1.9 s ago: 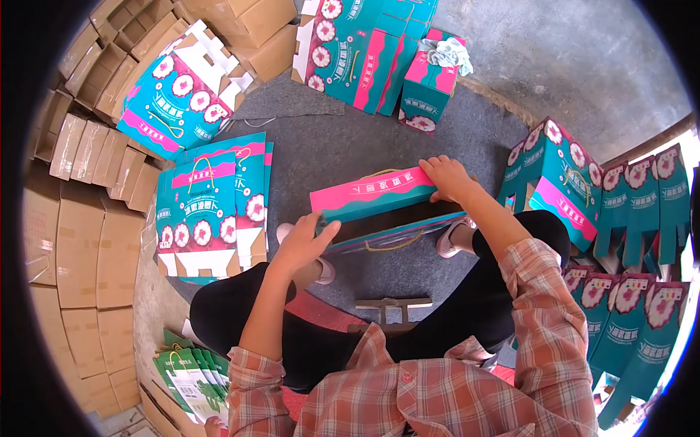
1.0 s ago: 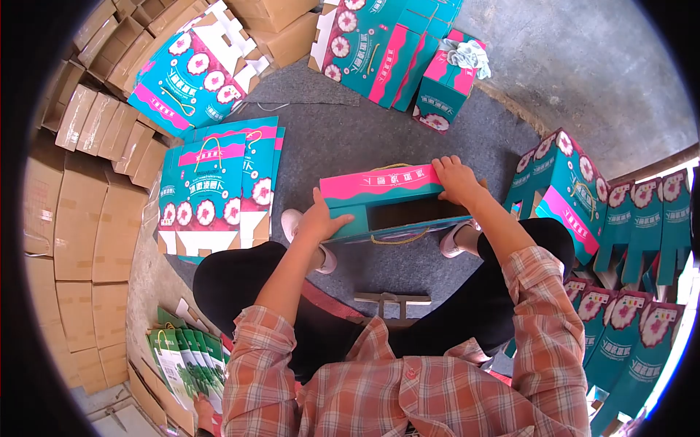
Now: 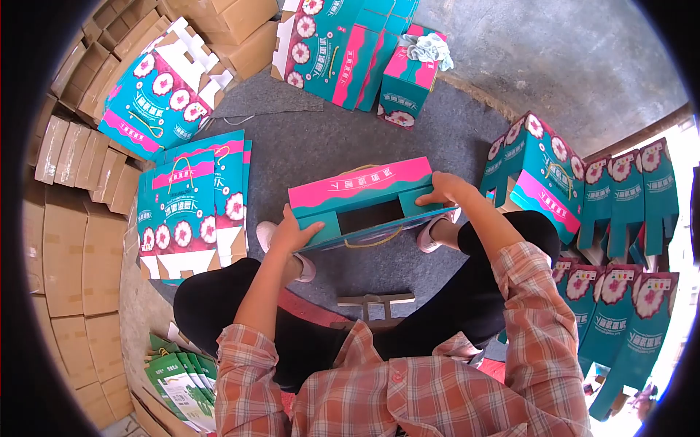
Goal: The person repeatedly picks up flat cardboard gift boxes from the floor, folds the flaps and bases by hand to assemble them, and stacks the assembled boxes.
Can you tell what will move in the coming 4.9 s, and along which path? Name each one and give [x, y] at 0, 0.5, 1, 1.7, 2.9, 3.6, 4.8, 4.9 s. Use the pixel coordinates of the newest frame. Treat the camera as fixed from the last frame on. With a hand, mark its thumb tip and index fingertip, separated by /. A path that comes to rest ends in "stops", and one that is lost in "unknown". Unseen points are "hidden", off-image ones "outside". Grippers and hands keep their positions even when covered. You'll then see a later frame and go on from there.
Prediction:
teal and pink cardboard gift box: [370, 204] [366, 205] [464, 146] [571, 171] [562, 153] stops
teal and pink cardboard gift box: [180, 219] [180, 219] [180, 219] [180, 219] [180, 219] [189, 230] [159, 186] [159, 171]
left hand: [321, 223]/[284, 199] [315, 219]/[308, 215] [403, 161]/[377, 140] [535, 173]/[533, 146] [286, 267]/[254, 234] [228, 283]/[229, 284] [154, 187]/[159, 184] [160, 170]/[167, 165]
right hand: [417, 204]/[438, 184] [419, 203]/[438, 188] [529, 137]/[544, 123] [584, 219]/[596, 221] [460, 203]/[458, 181] [453, 168]/[448, 175] [452, 162]/[451, 158] [427, 138]/[423, 131]

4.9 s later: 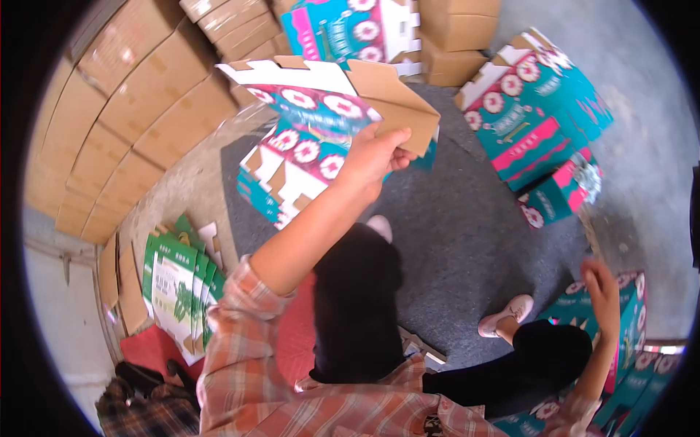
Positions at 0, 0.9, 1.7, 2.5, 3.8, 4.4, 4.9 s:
teal and pink cardboard gift box: [334, 104] [491, 217] [512, 238] [508, 241] [511, 232] [495, 260] [490, 255]
left hand: [407, 126]/[409, 126] [544, 235]/[527, 189] [496, 300]/[530, 273] [506, 302]/[526, 275] [526, 322]/[537, 286] [476, 311]/[505, 303] [499, 285]/[502, 248]
right hand: [589, 272]/[586, 264] [548, 265]/[540, 271] [556, 260]/[548, 258] [554, 270]/[544, 271] [551, 281]/[535, 281] [609, 261]/[594, 252] [579, 276]/[562, 271]

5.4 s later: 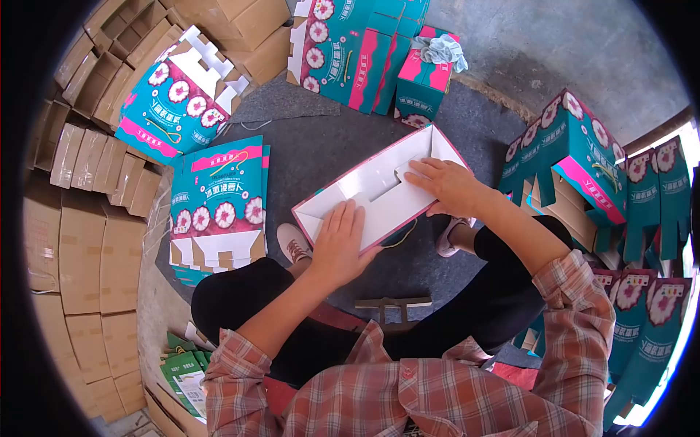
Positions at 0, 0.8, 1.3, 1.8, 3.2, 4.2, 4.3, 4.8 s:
teal and pink cardboard gift box: [381, 191] [383, 196] [386, 217] [393, 143] [404, 202] stops
left hand: [377, 245]/[362, 207] [378, 247]/[369, 215] [297, 209]/[318, 222] [318, 182]/[315, 178] [348, 183]/[339, 189] [361, 212]/[337, 200] [361, 215]/[338, 199] [354, 212]/[336, 196]
right hand: [431, 209]/[409, 173] [428, 212]/[417, 186] [464, 135]/[448, 160] [494, 127]/[474, 140] [444, 187]/[447, 178] [456, 156]/[458, 163] [458, 147]/[462, 157] [460, 147]/[460, 154]

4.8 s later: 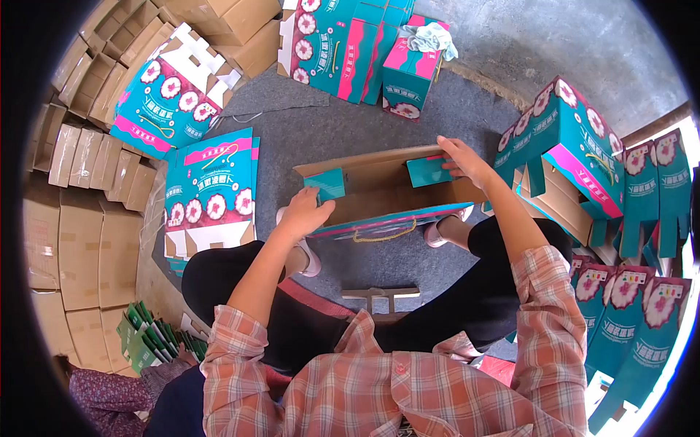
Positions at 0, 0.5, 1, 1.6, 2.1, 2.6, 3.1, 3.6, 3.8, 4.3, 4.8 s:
left hand: [331, 202]/[316, 185] [328, 207]/[317, 188] [312, 209]/[306, 200] [315, 182]/[316, 193] [339, 199]/[321, 183] [342, 217]/[309, 168] [339, 220]/[309, 169] [339, 220]/[309, 169] [340, 219]/[310, 168] [339, 212]/[305, 168] [330, 208]/[303, 197]
right hand: [440, 134]/[443, 141] [436, 161]/[441, 149] [437, 184]/[437, 155] [436, 184]/[432, 151] [436, 185]/[430, 153] [434, 184]/[429, 151] [448, 167]/[465, 157] [427, 193]/[440, 174] [436, 189]/[456, 164] [432, 194]/[450, 168] [429, 194]/[448, 175]

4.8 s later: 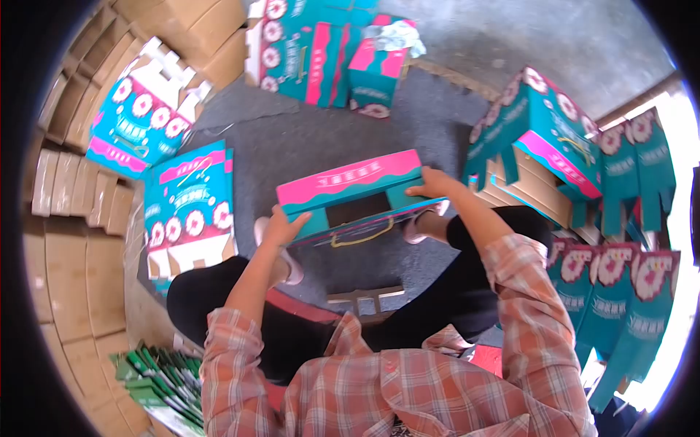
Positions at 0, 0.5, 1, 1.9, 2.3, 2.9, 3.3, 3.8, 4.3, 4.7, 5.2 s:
teal and pink cardboard gift box: [355, 199] [354, 198] [436, 114] [572, 134] [574, 135] [580, 134] [586, 127] [585, 128] [580, 128] [583, 128] [577, 122]
left hand: [306, 215]/[278, 206] [309, 216]/[300, 213] [344, 155]/[315, 131] [547, 142]/[526, 105] [540, 128]/[526, 95] [527, 127]/[523, 93] [561, 135]/[567, 91] [569, 122]/[574, 92] [459, 138]/[479, 97] [208, 208]/[198, 185] [245, 280]/[242, 274]
right hand: [402, 192]/[420, 171] [404, 191]/[415, 182] [523, 125]/[540, 95] [593, 168]/[623, 193] [607, 201]/[618, 188] [602, 188]/[614, 189] [562, 138]/[565, 130] [566, 141]/[562, 143] [563, 144]/[564, 148] [559, 168]/[575, 160] [552, 165]/[556, 155]

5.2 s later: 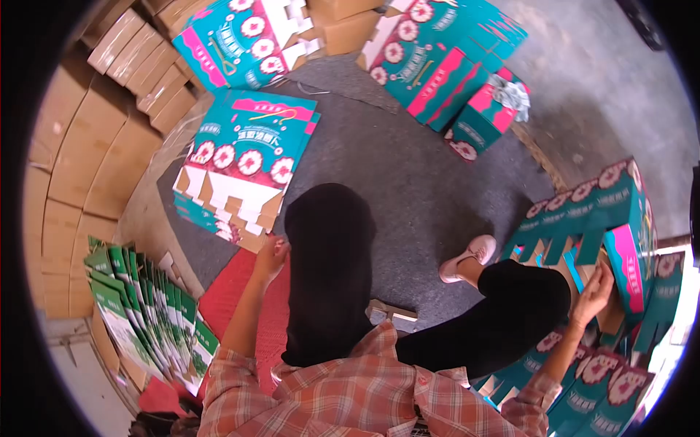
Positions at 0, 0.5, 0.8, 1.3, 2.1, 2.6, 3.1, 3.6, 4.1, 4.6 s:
teal and pink cardboard gift box: [246, 158] [243, 157] [246, 156] [250, 144] [437, 164] [505, 174] [510, 175] [502, 185] stops
left hand: [284, 242]/[283, 235] [262, 221]/[266, 220] [258, 204]/[260, 209] [267, 180]/[270, 182] [450, 182]/[451, 181] [509, 202]/[486, 193] [490, 185]/[500, 144] [465, 241]/[488, 210] [473, 257]/[479, 226] [480, 238]/[488, 207]
right hand: [599, 266]/[603, 260] [518, 237]/[518, 225] [515, 239]/[515, 227] [513, 240]/[512, 226] [488, 154]/[468, 155] [516, 187]/[504, 186] [522, 195]/[513, 190] [523, 190]/[515, 187] [524, 186]/[519, 190] [523, 186]/[519, 191]

